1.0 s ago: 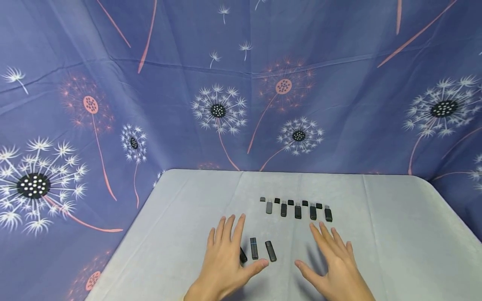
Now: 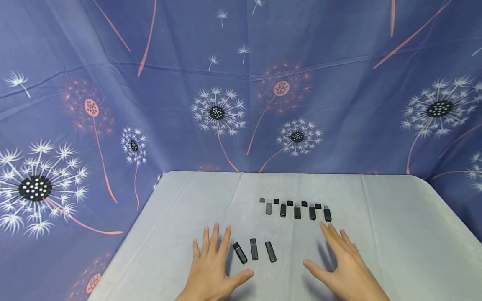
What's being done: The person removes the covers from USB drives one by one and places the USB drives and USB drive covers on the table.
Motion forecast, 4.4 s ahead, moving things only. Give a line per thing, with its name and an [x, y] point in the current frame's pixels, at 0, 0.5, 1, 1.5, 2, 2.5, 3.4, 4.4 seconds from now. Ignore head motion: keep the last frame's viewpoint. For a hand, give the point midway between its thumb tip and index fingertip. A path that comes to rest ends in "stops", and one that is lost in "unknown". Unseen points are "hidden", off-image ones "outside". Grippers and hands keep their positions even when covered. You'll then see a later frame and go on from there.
left hand: [246, 249] [242, 249] [242, 252] [240, 252] [240, 252] [242, 251] [250, 243] [261, 234]
right hand: [317, 242] [305, 242] [287, 248] [281, 259] [275, 257] [275, 256] [273, 258] [278, 257]

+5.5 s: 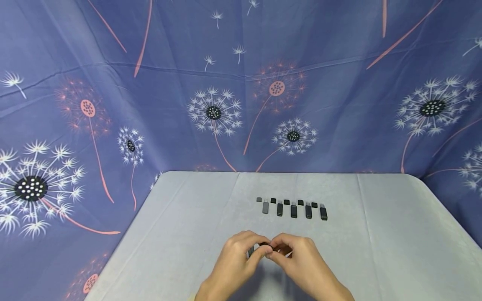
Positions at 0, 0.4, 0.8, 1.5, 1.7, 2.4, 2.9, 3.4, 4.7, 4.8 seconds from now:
black USB drive: [275, 249] [275, 248] [275, 248] [274, 248] [275, 249] [276, 253] [274, 250] [276, 251] [286, 236] [286, 234]
black USB cap: [264, 244] [262, 244] [262, 243] [261, 243] [263, 245] [262, 247] [261, 244] [260, 242] [258, 234] [257, 232]
left hand: [277, 251] [275, 250] [274, 249] [274, 249] [275, 252] [276, 254] [274, 251] [273, 248] [264, 241] [264, 239]
right hand: [270, 254] [267, 253] [267, 254] [267, 255] [267, 256] [272, 260] [271, 258] [272, 258] [289, 242] [290, 240]

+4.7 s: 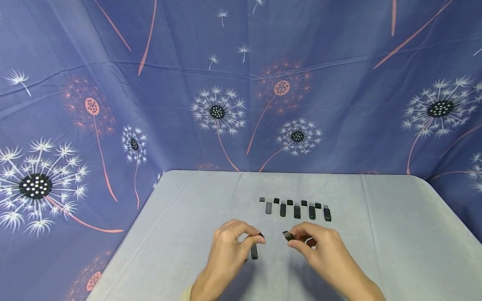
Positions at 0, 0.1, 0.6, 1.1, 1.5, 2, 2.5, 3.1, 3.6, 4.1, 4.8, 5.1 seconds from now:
black USB drive: [290, 237] [291, 236] [293, 221] [297, 208] [293, 200] [285, 193] [276, 186] [264, 188] [261, 189] [258, 196] [252, 207] [250, 204]
black USB cap: [261, 235] [261, 233] [259, 225] [257, 211] [254, 202] [252, 196] [249, 187] [246, 185] [246, 186] [248, 189] [248, 199] [247, 198]
left hand: [267, 242] [267, 240] [265, 230] [263, 216] [262, 205] [258, 196] [255, 188] [254, 185] [253, 184] [255, 186] [255, 198] [253, 198]
right hand: [293, 244] [294, 242] [298, 226] [302, 210] [298, 203] [289, 194] [280, 185] [268, 186] [264, 187] [262, 194] [261, 204] [257, 209]

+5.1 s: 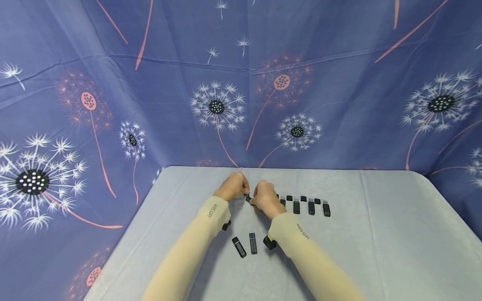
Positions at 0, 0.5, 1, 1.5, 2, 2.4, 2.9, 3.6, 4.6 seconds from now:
left hand: [252, 194] [250, 192] [252, 192] [253, 192] [254, 194] [255, 194] [255, 195] [256, 193] [255, 218]
right hand: [256, 204] [255, 201] [255, 202] [256, 204] [257, 204] [256, 203] [260, 197] [271, 194] [297, 223]

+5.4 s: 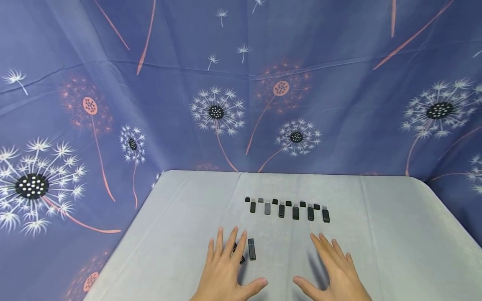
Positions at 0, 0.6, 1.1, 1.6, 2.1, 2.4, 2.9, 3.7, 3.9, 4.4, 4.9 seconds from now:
black USB drive with blue band: [252, 252] [252, 252] [252, 252] [252, 252] [252, 252] [252, 252] [253, 246] [251, 246] [252, 248] [257, 250] [263, 246]
left hand: [260, 255] [254, 260] [244, 256] [231, 250] [225, 246] [224, 245] unknown
right hand: [308, 257] [313, 258] [296, 248] [278, 240] [261, 247] [257, 254] [254, 250] [254, 252] [255, 255] [260, 258] [265, 253]

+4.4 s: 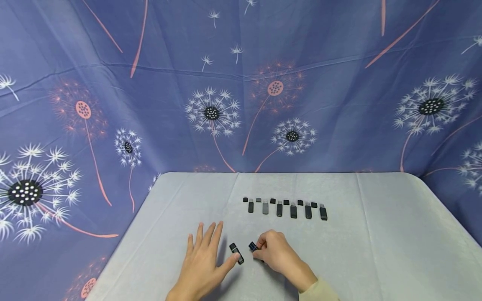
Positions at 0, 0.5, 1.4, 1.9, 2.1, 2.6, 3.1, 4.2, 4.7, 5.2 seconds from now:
black USB drive with blue band: [255, 250] [261, 246] [266, 249] [268, 250] [269, 253] [270, 255] [271, 262] [285, 245] [288, 236] [283, 224]
black USB cap: [252, 245] [256, 240] [257, 244] [258, 247] [256, 249] [256, 248] [255, 252] [245, 241] [239, 235] [236, 225]
left hand: [234, 240] [243, 234] [269, 242] [270, 251] [270, 255] [269, 254] [263, 254] [252, 246] [244, 237] [240, 224]
right hand: [259, 257] [263, 252] [265, 255] [267, 257] [265, 258] [261, 261] [263, 267] [288, 254] [290, 241] [287, 225]

